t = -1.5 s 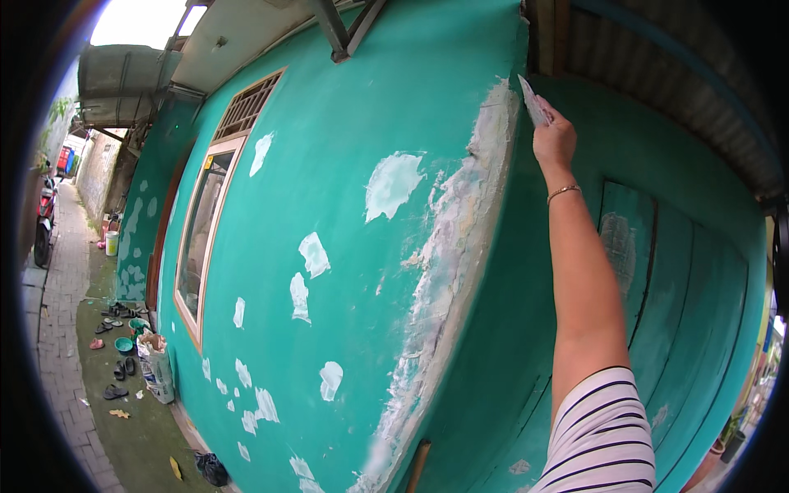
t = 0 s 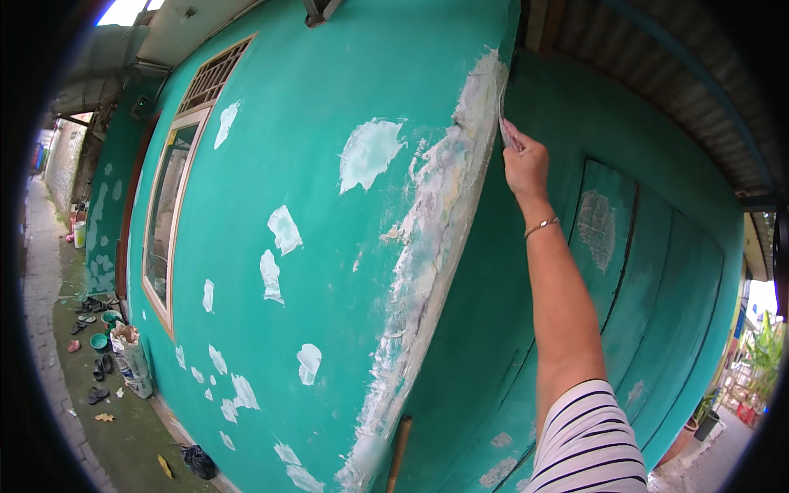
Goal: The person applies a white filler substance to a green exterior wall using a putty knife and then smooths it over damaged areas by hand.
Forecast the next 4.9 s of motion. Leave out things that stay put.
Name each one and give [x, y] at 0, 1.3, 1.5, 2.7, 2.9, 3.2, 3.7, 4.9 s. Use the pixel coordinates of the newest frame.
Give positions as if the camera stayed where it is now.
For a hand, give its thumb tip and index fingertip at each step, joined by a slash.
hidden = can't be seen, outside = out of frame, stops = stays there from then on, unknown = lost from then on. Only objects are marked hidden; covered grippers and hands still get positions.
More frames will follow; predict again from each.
red plastic putty scraper: [508, 134] [522, 221] [518, 154] [481, 340] [515, 208] [514, 195] [458, 351] [466, 375]
right hand: [514, 148]/[507, 125] [543, 234]/[535, 202] [529, 182]/[521, 154] [503, 361]/[491, 331] [522, 249]/[508, 213] [455, 228]/[455, 218] [405, 395]/[401, 364] [477, 397]/[480, 369]

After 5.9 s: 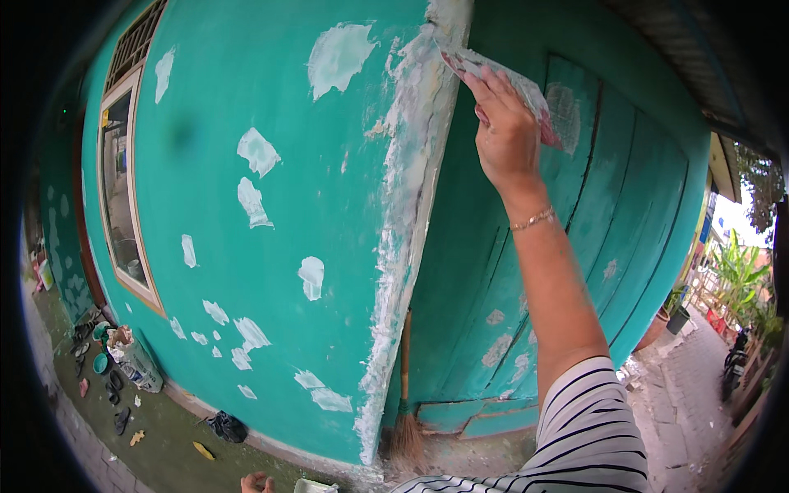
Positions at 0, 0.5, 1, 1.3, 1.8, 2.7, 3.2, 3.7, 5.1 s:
red plastic putty scraper: [508, 91] [433, 309] [423, 309] [486, 130] [456, 248] [501, 62] [518, 106] [499, 171] [410, 116]
left hand: [271, 478]/[263, 474] [262, 490]/[255, 487] [266, 485]/[260, 482] [268, 487]/[262, 485] [280, 481]/[271, 479] [298, 467]/[288, 464] [298, 469]/[289, 468] [300, 475]/[294, 474] [232, 443]/[228, 439]
right hand: [487, 108]/[472, 78] [400, 351]/[393, 324] [433, 293]/[418, 284] [498, 104]/[493, 88] [449, 224]/[437, 208] [475, 80]/[460, 59] [495, 126]/[479, 103] [450, 194]/[431, 173] [374, 132]/[365, 114]

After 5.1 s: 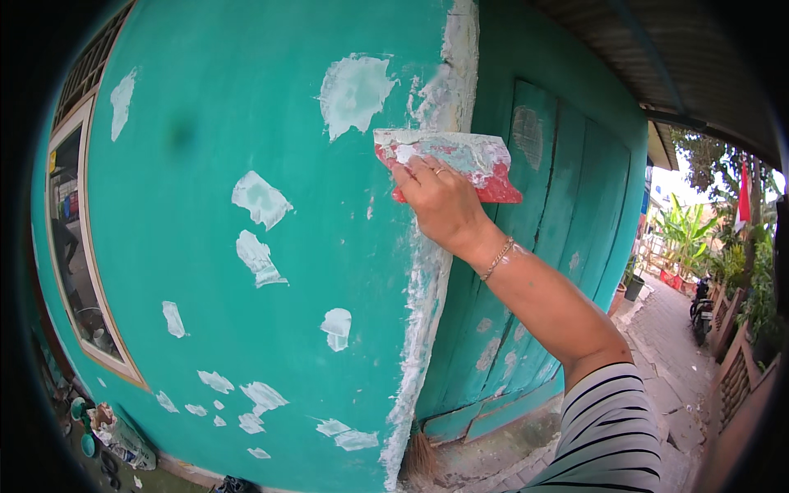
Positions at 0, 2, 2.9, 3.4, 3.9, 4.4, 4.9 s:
red plastic putty scraper: [449, 163] [395, 281] [418, 190] [424, 162] [435, 128] [432, 101] [421, 98]
right hand: [410, 177]/[401, 158] [375, 319]/[367, 288] [403, 238]/[392, 201] [413, 201]/[400, 166] [428, 172]/[408, 134] [424, 134]/[408, 106] [417, 130]/[398, 99]

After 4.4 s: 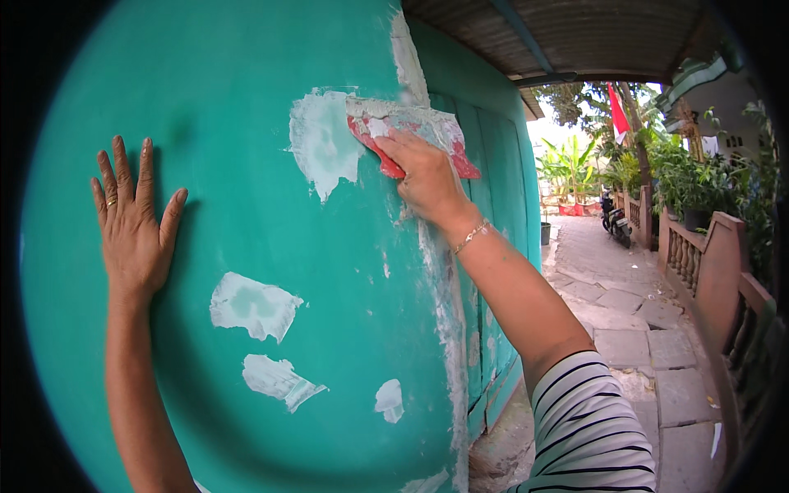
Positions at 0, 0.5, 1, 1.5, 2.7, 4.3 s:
red plastic putty scraper: [409, 133] [400, 131] [438, 336] [435, 323] [413, 215] [430, 289]
right hand: [405, 170]/[384, 143] [399, 168]/[375, 137] [446, 372]/[430, 348] [433, 371]/[422, 345] [404, 251]/[392, 225] [425, 255]/[412, 244]

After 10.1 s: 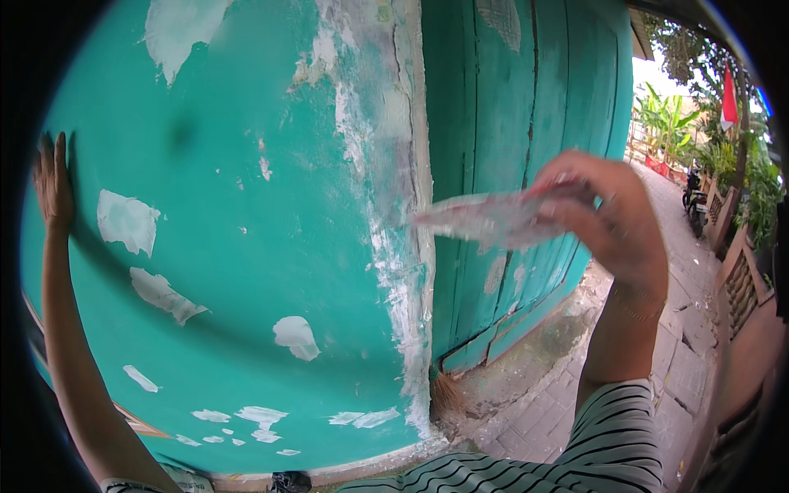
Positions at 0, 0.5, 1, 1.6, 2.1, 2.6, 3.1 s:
red plastic putty scraper: [503, 217] [576, 37] [446, 217] [422, 281] [389, 119] [459, 371] [534, 222]
right hand: [551, 209]/[544, 189] [625, 47]/[619, 23] [444, 316]/[417, 287] [485, 278]/[453, 274] [394, 223]/[352, 183] [489, 389]/[481, 379] [557, 229]/[560, 202]

